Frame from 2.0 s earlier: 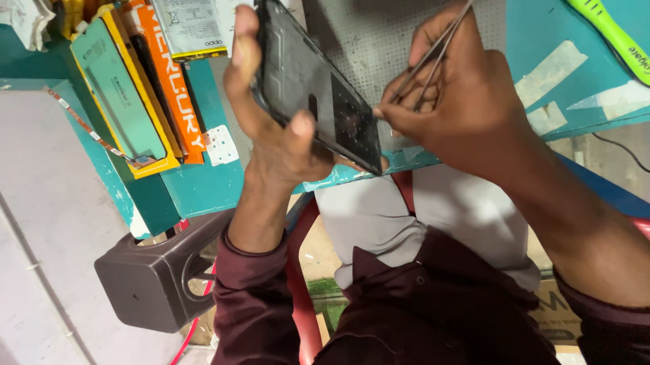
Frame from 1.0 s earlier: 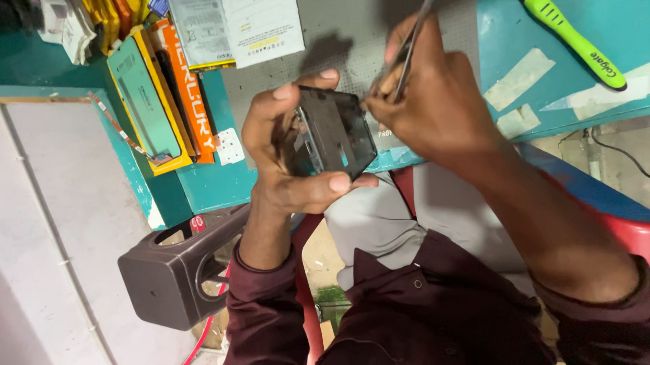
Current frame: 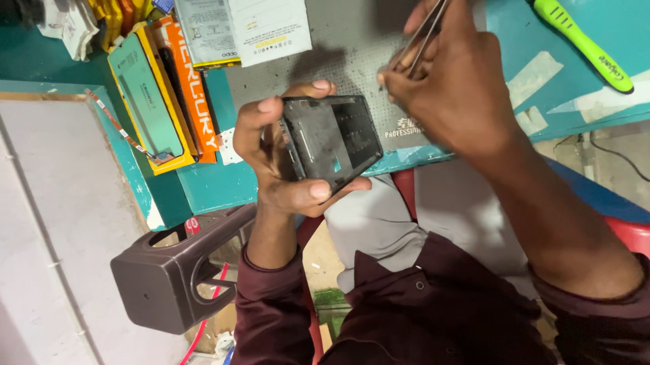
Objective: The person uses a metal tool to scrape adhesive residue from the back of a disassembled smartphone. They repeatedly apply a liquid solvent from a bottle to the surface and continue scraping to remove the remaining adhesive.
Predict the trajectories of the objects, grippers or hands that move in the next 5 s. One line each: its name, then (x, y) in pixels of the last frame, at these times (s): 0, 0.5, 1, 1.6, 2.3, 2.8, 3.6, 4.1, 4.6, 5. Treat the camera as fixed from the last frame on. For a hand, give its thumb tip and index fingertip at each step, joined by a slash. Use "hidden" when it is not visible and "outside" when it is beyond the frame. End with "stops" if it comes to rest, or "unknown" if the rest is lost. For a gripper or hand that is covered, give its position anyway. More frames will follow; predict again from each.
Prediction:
disassembled smartphone frame: (330, 140) (323, 142) (309, 139) (303, 135) (254, 200) (246, 223) (245, 227) (244, 224) (274, 170) (261, 156)
metal tweezers: (419, 41) (438, 29) (437, 23) (342, 31) stops
black solvent bottle: hidden hidden hidden hidden (447, 44) (440, 56) (434, 70) (458, 52) hidden hidden
left hand: (376, 184)/(328, 185) (368, 186)/(322, 180) (355, 182)/(291, 170) (353, 181)/(287, 168) (240, 265)/(167, 151) (216, 300)/(147, 175) (213, 308)/(144, 180) (217, 302)/(147, 174) (305, 224)/(215, 181) (310, 213)/(235, 198)
right hand: (385, 72)/(417, 26) (392, 65)/(429, 23) (397, 82)/(433, 2) (506, 30)/(514, 0) (462, 69)/(432, 30) (456, 76)/(400, 72) (437, 84)/(389, 87) (479, 85)/(452, 45) outside (379, 7)/(407, 9)

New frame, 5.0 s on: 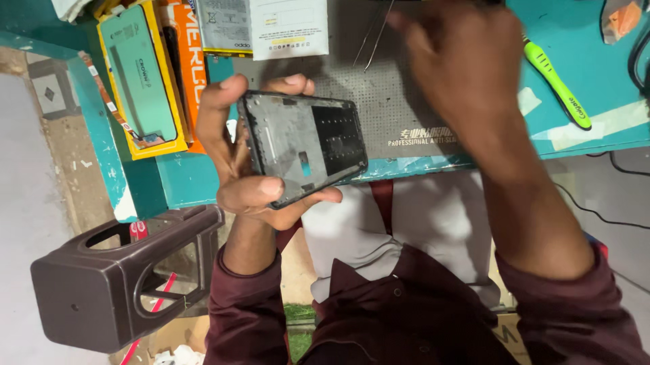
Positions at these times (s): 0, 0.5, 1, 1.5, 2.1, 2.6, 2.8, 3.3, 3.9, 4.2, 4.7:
disassembled smartphone frame: (304, 143) (317, 121) (325, 117) (331, 117) (342, 116) stops
metal tweezers: (375, 35) (419, 40) (451, 47) (424, 56) (422, 52) (427, 54) (426, 53) (431, 55) (423, 59) stops
left hand: (340, 206)/(281, 181) (351, 179)/(304, 145) (362, 173)/(317, 140) (367, 173)/(325, 140) (376, 173)/(344, 144) (375, 174)/(346, 147) (376, 174)/(345, 148) (371, 176)/(341, 152) (376, 174)/(351, 149) stops
right hand: (406, 23)/(429, 30) (431, 21)/(426, 23) (413, 68)/(454, 35) (376, 87)/(418, 53) (376, 80)/(415, 48) (376, 89)/(415, 55) (377, 88)/(416, 54) (373, 94)/(411, 62) (369, 97)/(406, 65) (370, 94)/(406, 63) (371, 92)/(407, 60)

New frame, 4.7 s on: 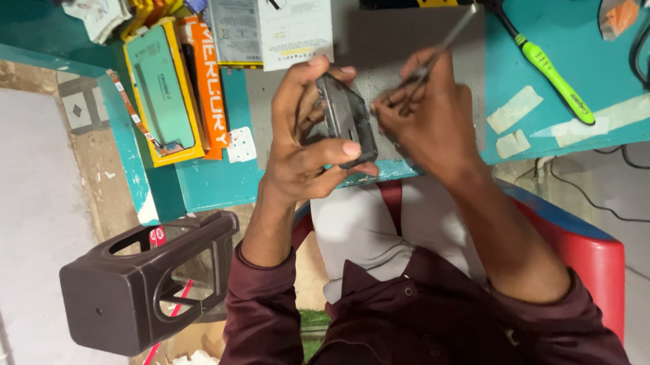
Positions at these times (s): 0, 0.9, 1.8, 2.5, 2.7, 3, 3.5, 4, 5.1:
disassembled smartphone frame: (347, 120) (353, 114) (339, 117) (336, 147) (331, 152) (334, 152) (301, 142) (334, 145) (349, 145)
metal tweezers: (428, 64) (429, 53) (444, 44) (474, 32) (477, 31) (467, 38) (367, 79) (420, 54) (422, 84)
left hand: (382, 174)/(359, 149) (383, 174)/(368, 155) (373, 176)/(358, 162) (379, 200)/(351, 182) (375, 201)/(346, 188) (371, 203)/(350, 184) (344, 183)/(320, 167) (368, 186)/(331, 174) (375, 186)/(351, 171)
right hand: (377, 98)/(410, 67) (385, 93)/(416, 58) (397, 91)/(421, 57) (416, 101)/(439, 69) (417, 97)/(445, 68) (411, 103)/(431, 65) (344, 99)/(369, 64) (372, 97)/(398, 63) (376, 113)/(405, 89)

